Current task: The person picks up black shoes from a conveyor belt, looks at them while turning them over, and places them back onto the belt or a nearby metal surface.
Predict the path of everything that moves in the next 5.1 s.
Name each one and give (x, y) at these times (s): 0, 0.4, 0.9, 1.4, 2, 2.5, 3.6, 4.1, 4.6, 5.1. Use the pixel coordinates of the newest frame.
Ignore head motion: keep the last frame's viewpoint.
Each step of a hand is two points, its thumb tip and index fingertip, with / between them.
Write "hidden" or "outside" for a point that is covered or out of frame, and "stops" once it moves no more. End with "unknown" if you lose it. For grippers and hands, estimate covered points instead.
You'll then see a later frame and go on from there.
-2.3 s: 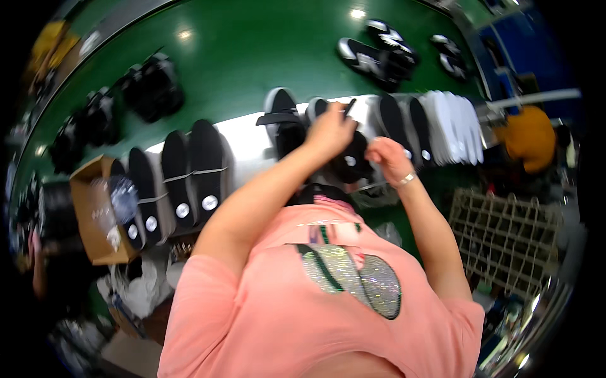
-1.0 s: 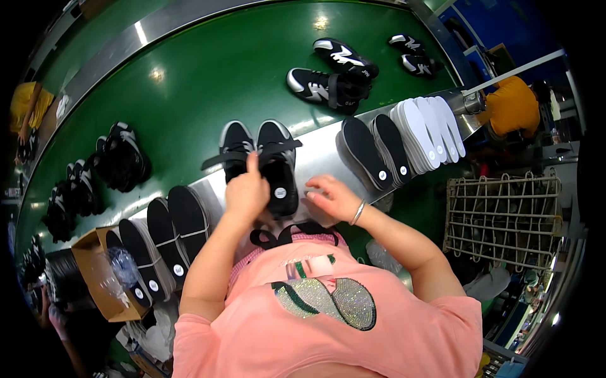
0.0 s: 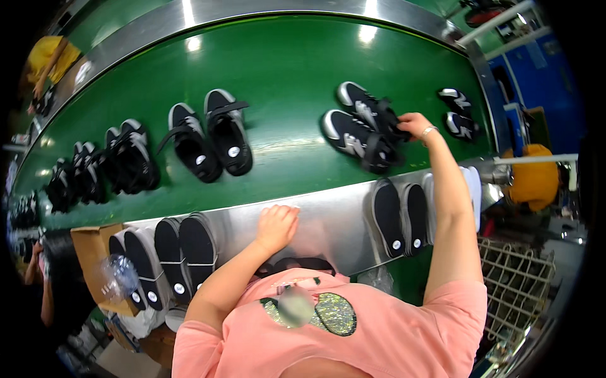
black and grey strap sneaker: (360, 140) (357, 141) (304, 206) (304, 223) (304, 226) (308, 230) (305, 226) (305, 223) (305, 229) (284, 226)
black and grey strap sneaker: (372, 111) (373, 110) (338, 184) (338, 220) stops
black insole: (388, 217) (388, 217) (388, 217) (390, 206) (388, 202) (356, 236) hidden hidden hidden (285, 232)
left hand: (297, 221)/(299, 212) (299, 218)/(300, 209) (325, 225)/(312, 194) (315, 230)/(318, 216) (321, 225)/(318, 216) (314, 191)/(310, 190) (307, 199)/(304, 196) (306, 198)/(302, 194) (306, 201)/(303, 197) (287, 189)/(287, 186)
right hand: (403, 126)/(400, 119) (389, 151)/(385, 139) (339, 213)/(343, 209) (381, 219)/(394, 208) (378, 219)/(397, 202) (372, 261)/(377, 257) (320, 240)/(318, 233) (324, 239)/(322, 230) (312, 248)/(311, 233) (320, 241)/(319, 248)

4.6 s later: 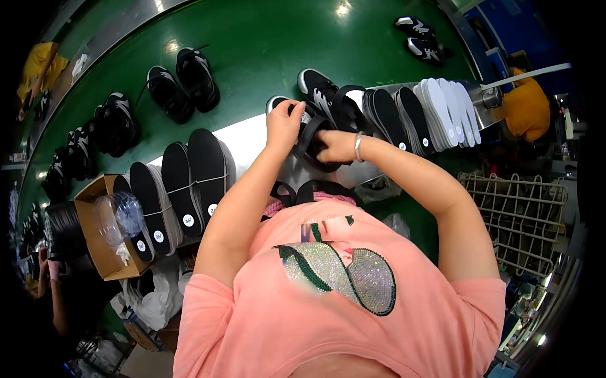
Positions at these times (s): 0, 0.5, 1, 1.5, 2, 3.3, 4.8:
black and grey strap sneaker: (307, 136) (285, 136) (272, 128) stops
black and grey strap sneaker: (333, 103) (333, 103) (321, 107) (333, 109) (334, 117) (341, 136) (328, 132)
black insole: (390, 119) (390, 119) (390, 119) (390, 119) (389, 113) (364, 160) hidden
left hand: (302, 104)/(299, 107) (282, 96)/(282, 98) (275, 141)/(277, 133) (118, 174)/(91, 172) (338, 134)/(332, 91) (346, 122)/(339, 121) (330, 119)/(327, 114)
right hand: (318, 155)/(313, 146) (322, 128)/(322, 138) (341, 135)/(340, 134) (356, 146)/(368, 133) (385, 133)/(391, 122) (360, 158)/(365, 156) (343, 164)/(342, 158)

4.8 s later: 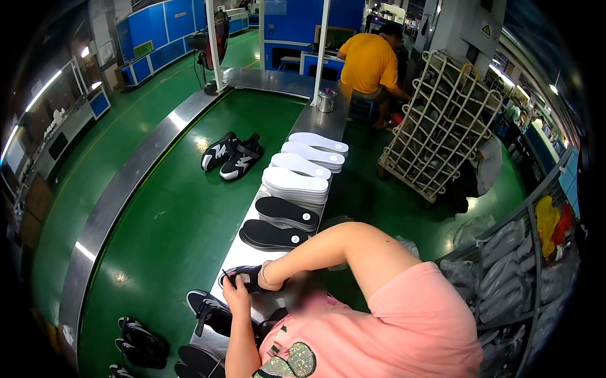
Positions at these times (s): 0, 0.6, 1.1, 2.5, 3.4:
black and grey strap sneaker: (210, 311) (210, 311) (210, 311) (214, 311) (150, 308)
black and grey strap sneaker: (250, 279) (262, 278) (252, 290) (243, 290) (165, 289)
left hand: (238, 275)/(235, 273) (245, 269)/(248, 270) (254, 279)/(232, 273) (250, 302)/(223, 295) (229, 306)/(213, 300)
right hand: (276, 288)/(275, 283) (254, 274)/(263, 279) (265, 272)/(271, 278) (275, 317)/(268, 305) (283, 252)/(274, 228)

